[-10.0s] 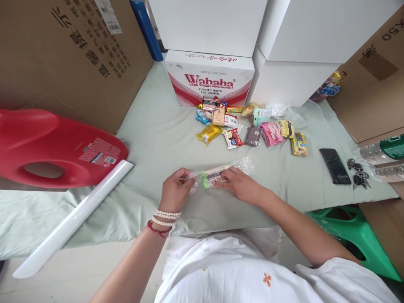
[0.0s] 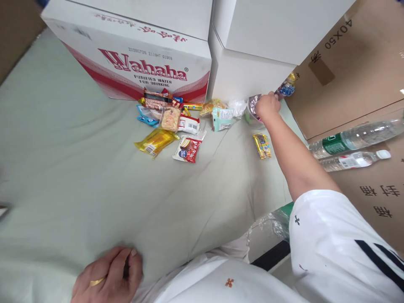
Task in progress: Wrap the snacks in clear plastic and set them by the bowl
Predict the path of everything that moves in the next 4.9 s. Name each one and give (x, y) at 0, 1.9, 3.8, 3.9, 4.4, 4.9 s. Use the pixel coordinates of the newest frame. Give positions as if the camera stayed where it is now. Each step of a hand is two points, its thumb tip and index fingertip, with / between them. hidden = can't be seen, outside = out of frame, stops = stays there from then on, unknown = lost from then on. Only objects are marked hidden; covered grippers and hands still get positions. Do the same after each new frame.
dark brown snack packet: (254, 105) (254, 114) stops
yellow patterned snack packet: (262, 146) (264, 105) hidden hidden hidden hidden
mint green snack packet: (222, 119) (222, 119) (258, 107) (260, 106) (266, 104) (266, 104)
small golden snack packet: (208, 109) (208, 109) (208, 109) (208, 109) (206, 112) (203, 118)
right hand: (254, 97)/(258, 100) (265, 93)/(273, 95) (261, 100)/(263, 96) (262, 96)/(266, 92) (205, 104)/(214, 107) (208, 122)/(207, 117)

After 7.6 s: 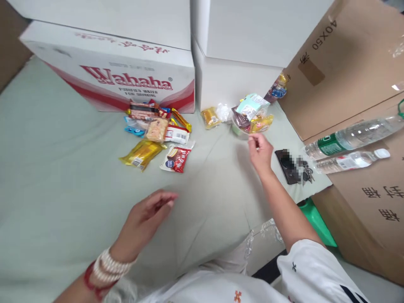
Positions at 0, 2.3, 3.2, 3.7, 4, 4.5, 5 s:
small golden snack packet: (210, 117) (259, 110) (263, 113) stops
clear plastic sheet: (224, 112) (224, 112) (219, 114) (168, 186) (173, 181) (173, 185) (163, 189)
left hand: (177, 201)/(178, 198) (127, 187)/(132, 183) (145, 181)/(151, 180) (156, 193)/(162, 183) (143, 186)/(146, 186) (137, 187)/(140, 183) (128, 183)/(148, 177)
right hand: (252, 137)/(249, 134) (259, 97)/(259, 97) (215, 119)/(214, 116) (171, 190)/(174, 188) (186, 179)/(192, 173) (213, 190)/(207, 183) (170, 176)/(162, 176)

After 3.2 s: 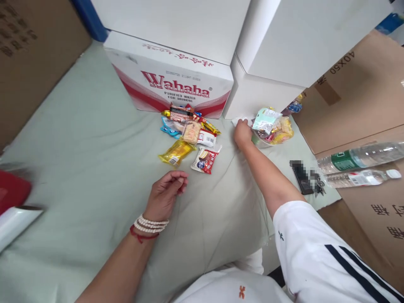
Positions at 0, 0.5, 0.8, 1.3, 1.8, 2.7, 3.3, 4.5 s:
clear plastic sheet: (241, 122) (201, 184) (205, 181) (207, 185) (196, 187) (210, 191) (222, 199) (212, 202)
left hand: (186, 178)/(187, 177) (199, 190)/(196, 181) (188, 182)/(183, 183) (184, 183)/(180, 179) (178, 178)/(186, 175) (189, 195)/(182, 191) (211, 200)/(208, 203) (205, 226)/(207, 221)
right hand: (239, 127)/(236, 124) (210, 188)/(209, 187) (221, 180)/(223, 175) (243, 193)/(237, 186) (207, 176)/(199, 175) (215, 207)/(216, 208) (227, 226)/(222, 226) (221, 196)/(221, 197)

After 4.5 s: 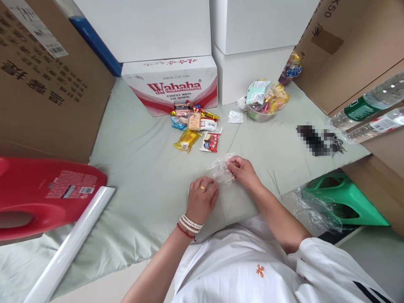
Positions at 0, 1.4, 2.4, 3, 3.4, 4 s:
mint green snack packet: (258, 93) (258, 93) (258, 93) (258, 93) (258, 93) (269, 98)
small golden snack packet: (275, 104) (275, 104) (275, 104) (275, 104) (275, 104) (288, 102)
small golden snack packet: (279, 92) (279, 92) (279, 92) (279, 92) (279, 92) (288, 91)
clear plastic sheet: (220, 171) (218, 184) (214, 180) (225, 165) (225, 165) (256, 144)
clear plastic bowl: (261, 111) (261, 111) (261, 111) (261, 111) (261, 110) (271, 114)
left hand: (217, 189)/(220, 186) (195, 176)/(197, 183) (185, 167)/(187, 172) (183, 169)/(174, 165) (205, 181)/(208, 181) (247, 157)/(250, 148)
right hand: (224, 162)/(227, 166) (249, 188)/(247, 186) (241, 159)/(240, 163) (259, 142)/(259, 142) (262, 115)/(260, 114) (277, 118)/(274, 117)

